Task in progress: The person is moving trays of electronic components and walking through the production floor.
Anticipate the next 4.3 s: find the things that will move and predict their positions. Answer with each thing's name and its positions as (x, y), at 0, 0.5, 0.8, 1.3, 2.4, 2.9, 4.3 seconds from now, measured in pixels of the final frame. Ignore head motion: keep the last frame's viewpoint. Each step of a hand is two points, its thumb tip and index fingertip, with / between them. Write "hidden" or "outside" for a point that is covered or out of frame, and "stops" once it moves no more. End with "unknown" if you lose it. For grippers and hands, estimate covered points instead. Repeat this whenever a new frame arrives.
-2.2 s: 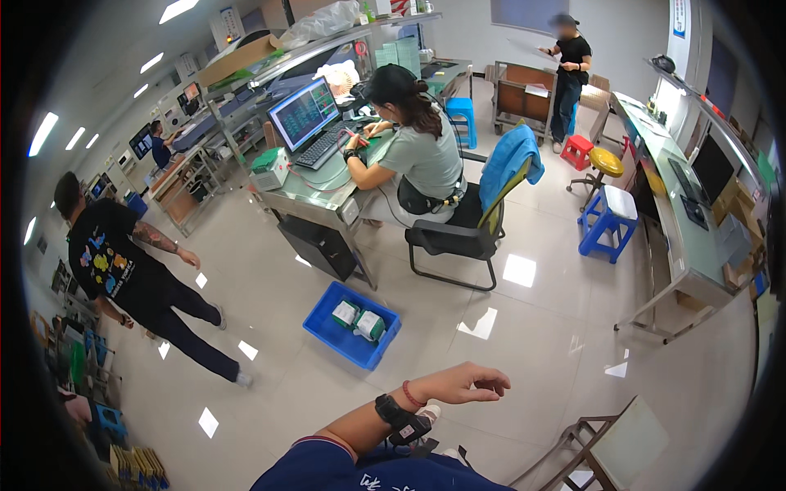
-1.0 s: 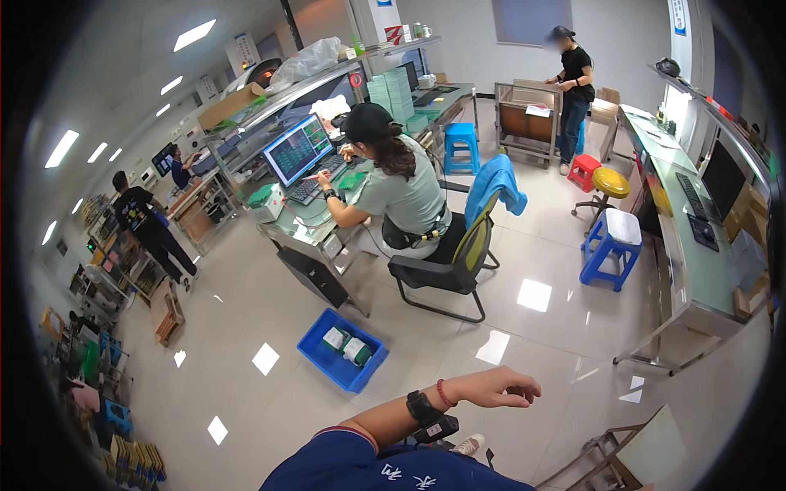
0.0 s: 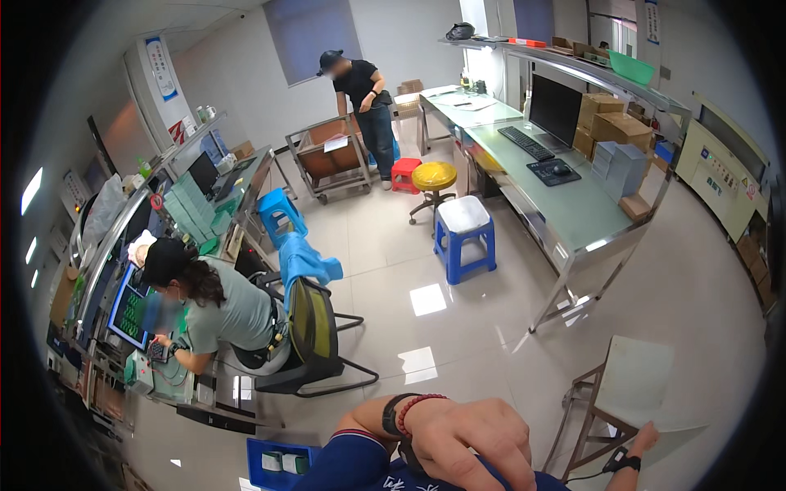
metal cart with pale green panels: (617, 417) (624, 412) (629, 390) (634, 385) (661, 355) stops
left hand: outside (470, 351)/(487, 371) (460, 357)/(480, 374) (495, 327)/(519, 343) (526, 464)/(525, 460) (521, 486)/(520, 473) (446, 376)/(446, 371)
right hand: (652, 418)/(652, 430) (651, 428)/(652, 434) (659, 411)/(656, 419) (668, 382)/(664, 395) (683, 335)/(674, 323) (636, 344)/(614, 342) (635, 315)/(587, 352)

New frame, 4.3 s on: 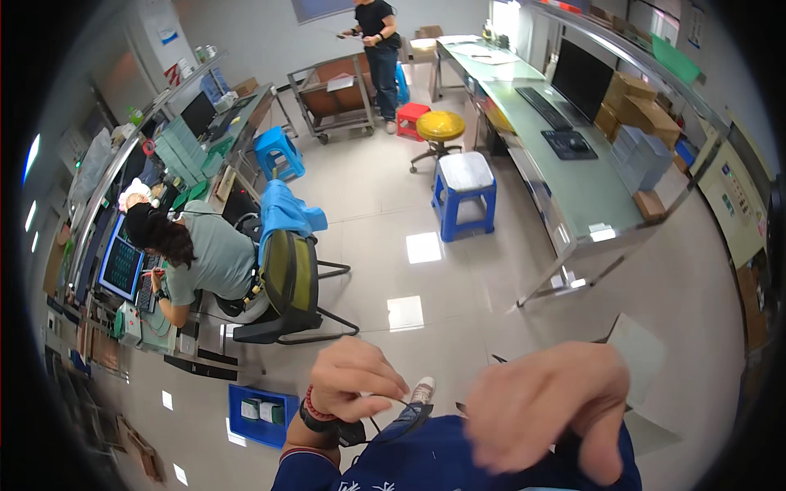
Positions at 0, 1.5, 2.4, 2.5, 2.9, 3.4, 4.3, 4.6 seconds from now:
metal cart with pale green panels: (641, 395) (641, 395) (610, 412) (611, 410) (606, 420) (616, 391) (628, 375) (640, 367)
left hand: (398, 402)/(402, 390) (322, 338)/(351, 352) (464, 288)/(473, 294) (469, 286)/(478, 297) (486, 290)/(495, 300) (469, 288)/(491, 314) (445, 315)/(453, 303) (426, 323)/(442, 301)
right hand: (622, 474)/(546, 487) (676, 426)/(666, 430) (620, 435)/(625, 436) (620, 436)/(626, 438) (624, 404)/(624, 422) (640, 388)/(635, 407) (652, 354)/(648, 380) (649, 341)/(648, 359)

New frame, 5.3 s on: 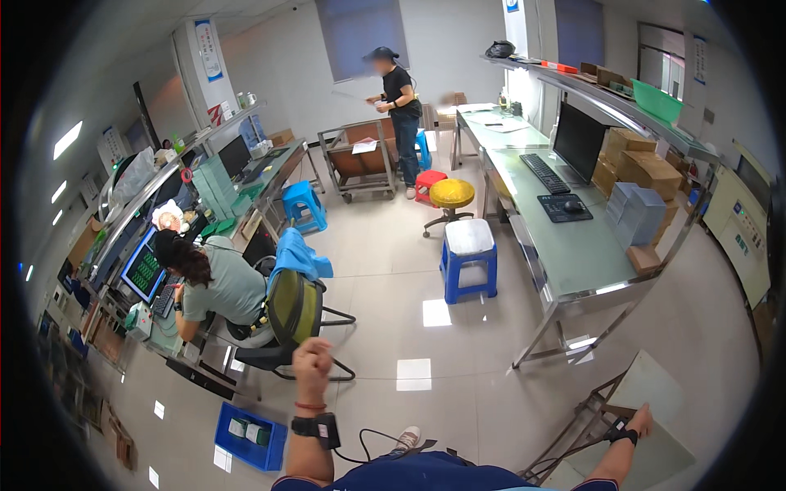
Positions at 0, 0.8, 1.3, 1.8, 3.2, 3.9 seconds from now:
metal cart with pale green panels: (619, 423) (626, 422) (642, 412) (644, 393) (706, 341) (713, 304)
left hand: (317, 352)/(325, 346) (382, 348)/(389, 353) (506, 326)/(508, 330) (554, 296)/(554, 301) (699, 291)/(698, 294) (704, 269)/(703, 272)
right hand: (646, 401)/(645, 424) (657, 402)/(649, 410) (660, 396)/(660, 394) (684, 394)/(681, 381) (716, 314)/(714, 340) (722, 280)/(722, 304)

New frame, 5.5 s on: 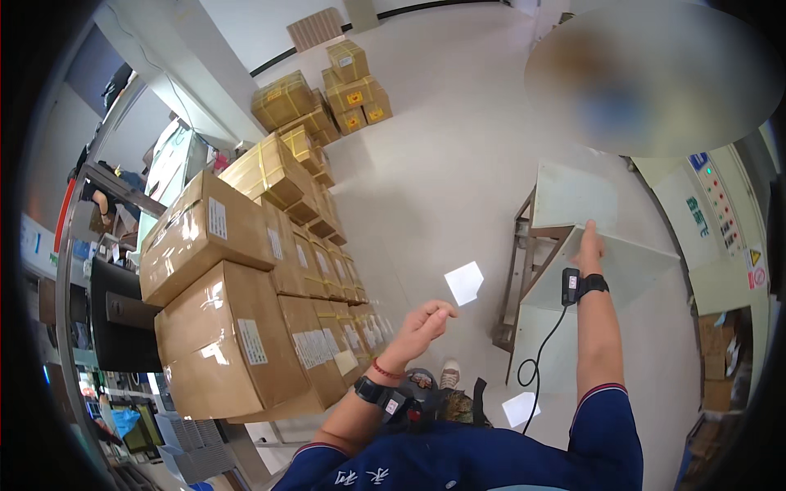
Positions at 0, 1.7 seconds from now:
metal cart with pale green panels: (565, 252) (491, 65)
left hand: (444, 312)/(454, 320) (379, 27)/(380, 29)
right hand: (592, 222)/(593, 243) (504, 42)/(511, 54)

